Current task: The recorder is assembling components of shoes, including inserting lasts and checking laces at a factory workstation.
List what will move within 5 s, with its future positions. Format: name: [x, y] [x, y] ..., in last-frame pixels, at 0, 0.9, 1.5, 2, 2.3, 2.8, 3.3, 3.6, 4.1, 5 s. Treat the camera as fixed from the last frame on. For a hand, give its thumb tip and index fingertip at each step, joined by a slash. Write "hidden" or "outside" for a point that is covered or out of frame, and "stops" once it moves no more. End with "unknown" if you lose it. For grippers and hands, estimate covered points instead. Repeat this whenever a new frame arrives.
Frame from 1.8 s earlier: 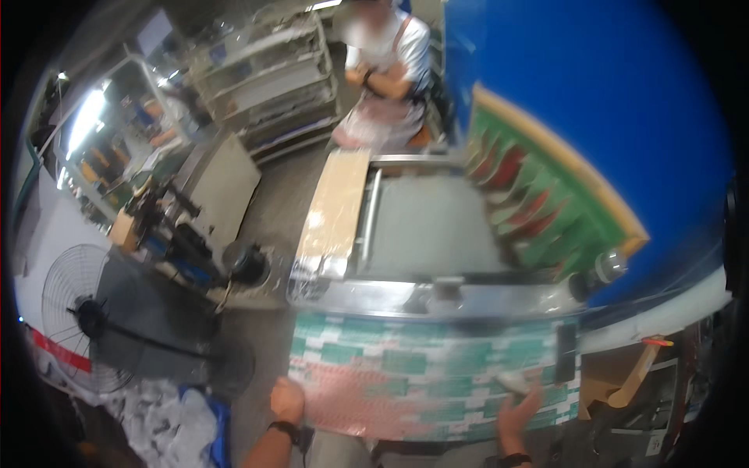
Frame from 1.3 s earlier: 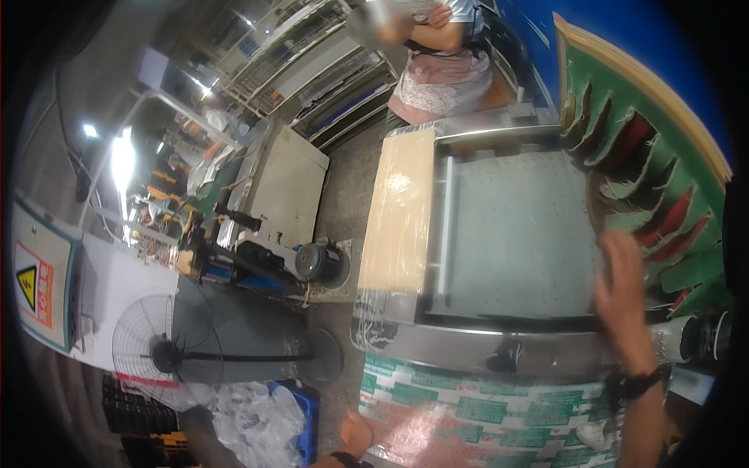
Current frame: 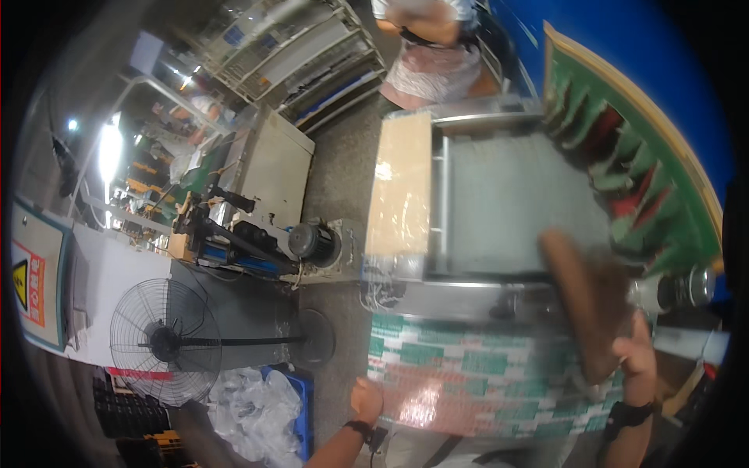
brown lace-up shoe with green last: [591, 304] [470, 398] [503, 386] [520, 376] [519, 379] [512, 392] stops
brown lace-up shoe with green last: hidden hidden [602, 196] [587, 187] [588, 186] [542, 278] [446, 381] [454, 377] [458, 386] [457, 401]
lace hook tool with white handle: [584, 385] [584, 385] [584, 385] [584, 385] [584, 385] [584, 385] [584, 385] hidden hidden [584, 405]
left hand: [358, 381]/[365, 393] [469, 424]/[468, 381] [510, 409]/[498, 389] [525, 397]/[515, 369] [522, 404]/[515, 376] [499, 427]/[492, 390] [454, 409]/[429, 371] [455, 401]/[437, 365] [468, 410]/[437, 389] [451, 393]/[450, 391]
right hand: [613, 349]/[612, 303] [494, 403]/[501, 375] [586, 267]/[596, 240] [586, 209]/[605, 204] [586, 214]/[604, 219] [558, 318]/[571, 271] [463, 380]/[452, 371] [555, 390]/[570, 367] [575, 375]/[582, 353] [571, 422]/[576, 403]

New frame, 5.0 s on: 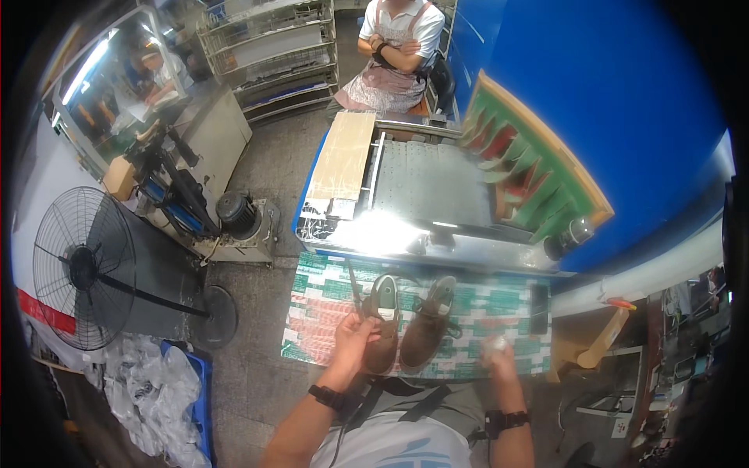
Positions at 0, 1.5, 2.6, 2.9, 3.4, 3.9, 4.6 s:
brown lace-up shoe with green last: [380, 323] [382, 312] [382, 312] [382, 312] [382, 312] [382, 312] [388, 308]
lace hook tool with white handle: [497, 345] [409, 334] [407, 348] [430, 367] [420, 315] [464, 325] [518, 351]
left hand: [373, 319]/[371, 319] [355, 328]/[352, 298] [378, 351]/[375, 344] [365, 333]/[364, 326] [391, 329]/[385, 331] [335, 288]/[333, 295] [397, 321]/[381, 307]
right hand: [490, 356]/[489, 341] [409, 340]/[404, 330] [402, 360]/[398, 339] [427, 381]/[424, 354] [415, 335]/[420, 302] [478, 308]/[459, 318] [538, 335]/[519, 335]

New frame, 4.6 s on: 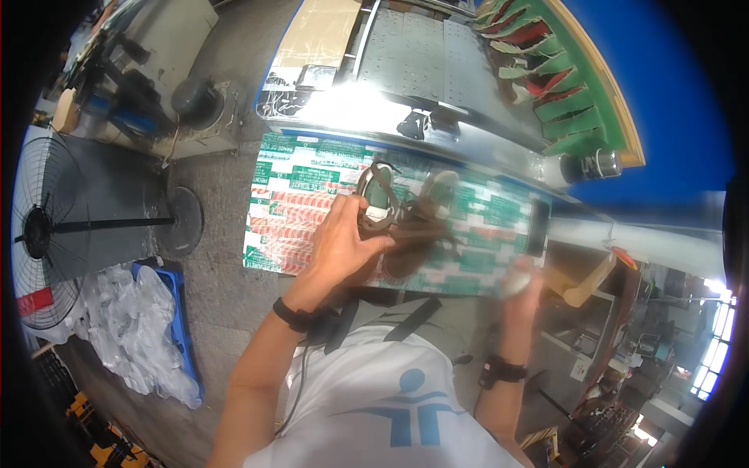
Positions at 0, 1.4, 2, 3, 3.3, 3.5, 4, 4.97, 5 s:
brown lace-up shoe with green last: [374, 213] [356, 227] [357, 222] [357, 213] [358, 222] [359, 224] [364, 215] [361, 223] [361, 223]
lace hook tool with white handle: [516, 281] [391, 284] [374, 272] [349, 258] [362, 300] [396, 301] [397, 276] [412, 297] [407, 291]
left hand: [384, 228]/[364, 209] [369, 193]/[368, 176] [353, 162]/[352, 134] [376, 189]/[374, 158] [375, 190]/[373, 159] [384, 233]/[389, 200] [388, 157]/[383, 138] [375, 187]/[372, 155] [374, 187]/[370, 154]
right hand: [539, 268]/[518, 262] [378, 301]/[378, 266] [357, 287]/[374, 231] [335, 275]/[342, 237] [348, 321]/[349, 272] [380, 310]/[394, 258] [379, 286]/[397, 235] [401, 318]/[413, 269] [395, 309]/[407, 260]

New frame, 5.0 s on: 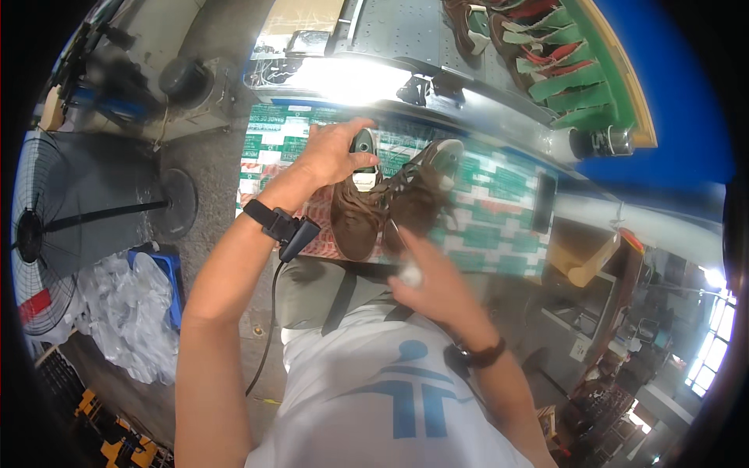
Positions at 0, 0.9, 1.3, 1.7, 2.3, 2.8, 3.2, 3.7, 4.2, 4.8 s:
brown lace-up shoe with green last: [358, 199] [359, 198] [354, 196] [355, 197] [356, 195] [359, 190] [362, 192] [356, 189] [325, 18] outside
lace hook tool with white handle: [410, 270] [409, 292] [368, 253] [372, 258] [372, 255] [360, 224] [377, 290] [484, 233] [470, 241] [466, 243]
left hand: [372, 160]/[367, 125] [374, 162]/[364, 126] [377, 162]/[360, 128] [378, 162]/[359, 129] [375, 162]/[362, 129] [378, 164]/[364, 129] [369, 158]/[345, 123] [361, 200]/[348, 174] [311, 5]/[310, 7] [334, 9]/outside
right hand: [397, 290]/[409, 237] [391, 299]/[409, 243] [356, 265]/[364, 207] [359, 267]/[368, 213] [356, 268]/[368, 212] [340, 248]/[350, 209] [370, 305]/[369, 246] [462, 238]/[491, 214] [456, 244]/[489, 213] [453, 246]/[484, 214]

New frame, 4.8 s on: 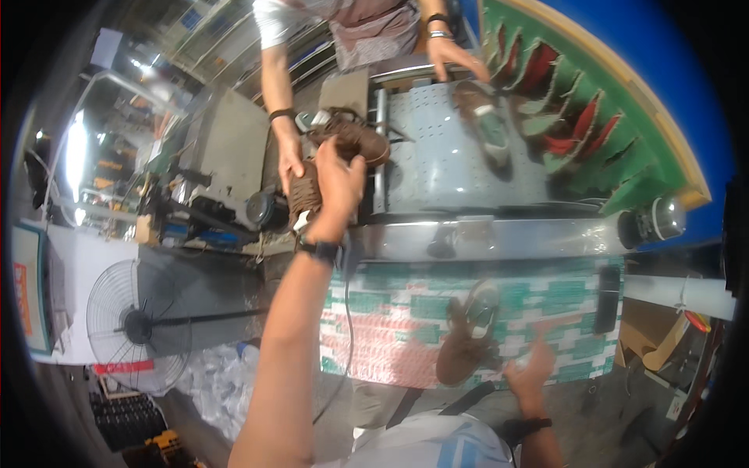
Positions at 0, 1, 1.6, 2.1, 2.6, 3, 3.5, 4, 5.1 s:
brown lace-up shoe with green last: [345, 136] [341, 189] [341, 189] [341, 189] [341, 189] [341, 189] [341, 189] [341, 189] hidden
brown lace-up shoe with green last: [305, 201] [380, 343] [378, 355] [355, 387] [385, 354] [371, 374] [369, 370] [366, 368] [364, 383]
lace hook tool with white handle: [523, 358] [526, 342] [451, 398] [408, 399] [422, 408] [426, 407] [410, 416] [379, 402] [424, 400]
left hand: [353, 162]/[329, 140] [335, 344]/[337, 312] [372, 361]/[353, 342] [334, 387]/[346, 381] [398, 355]/[404, 329] [385, 334]/[399, 311] [282, 187]/[282, 169] [372, 326]/[375, 299] [380, 362]/[383, 330]
right hand: [512, 361]/[542, 326] [515, 343]/[545, 315] [443, 405]/[455, 370] [401, 411]/[401, 381] [414, 416]/[418, 388] [423, 415]/[423, 392] [402, 426]/[401, 397] [371, 410]/[371, 372] [419, 411]/[417, 376]

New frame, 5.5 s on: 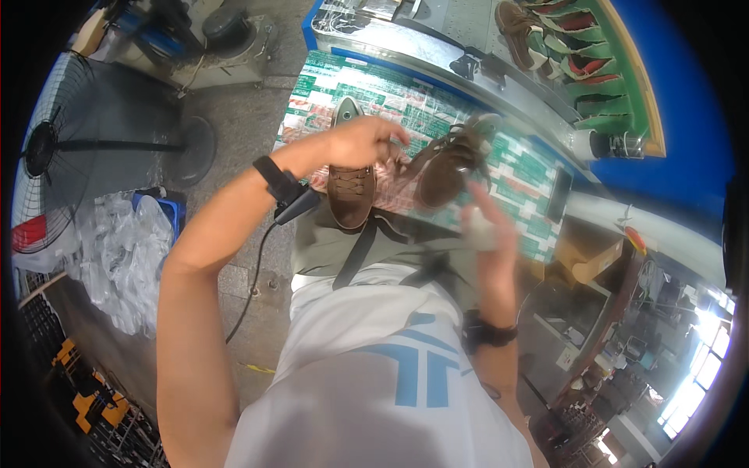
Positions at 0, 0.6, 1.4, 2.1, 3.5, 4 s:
lace hook tool with white handle: [477, 225] [389, 200] [397, 244] [384, 231] [344, 219] [365, 235]
left hand: [387, 152]/[402, 141] [328, 95]/[335, 70] [365, 112]/[367, 100] [365, 111]/[363, 99] [365, 115]/[362, 101] [360, 111]/[343, 100]
right hand: [496, 222]/[471, 188] [371, 206]/[387, 160] [386, 249]/[403, 195] [368, 238]/[385, 186] [331, 230]/[344, 181] [354, 249]/[358, 194]

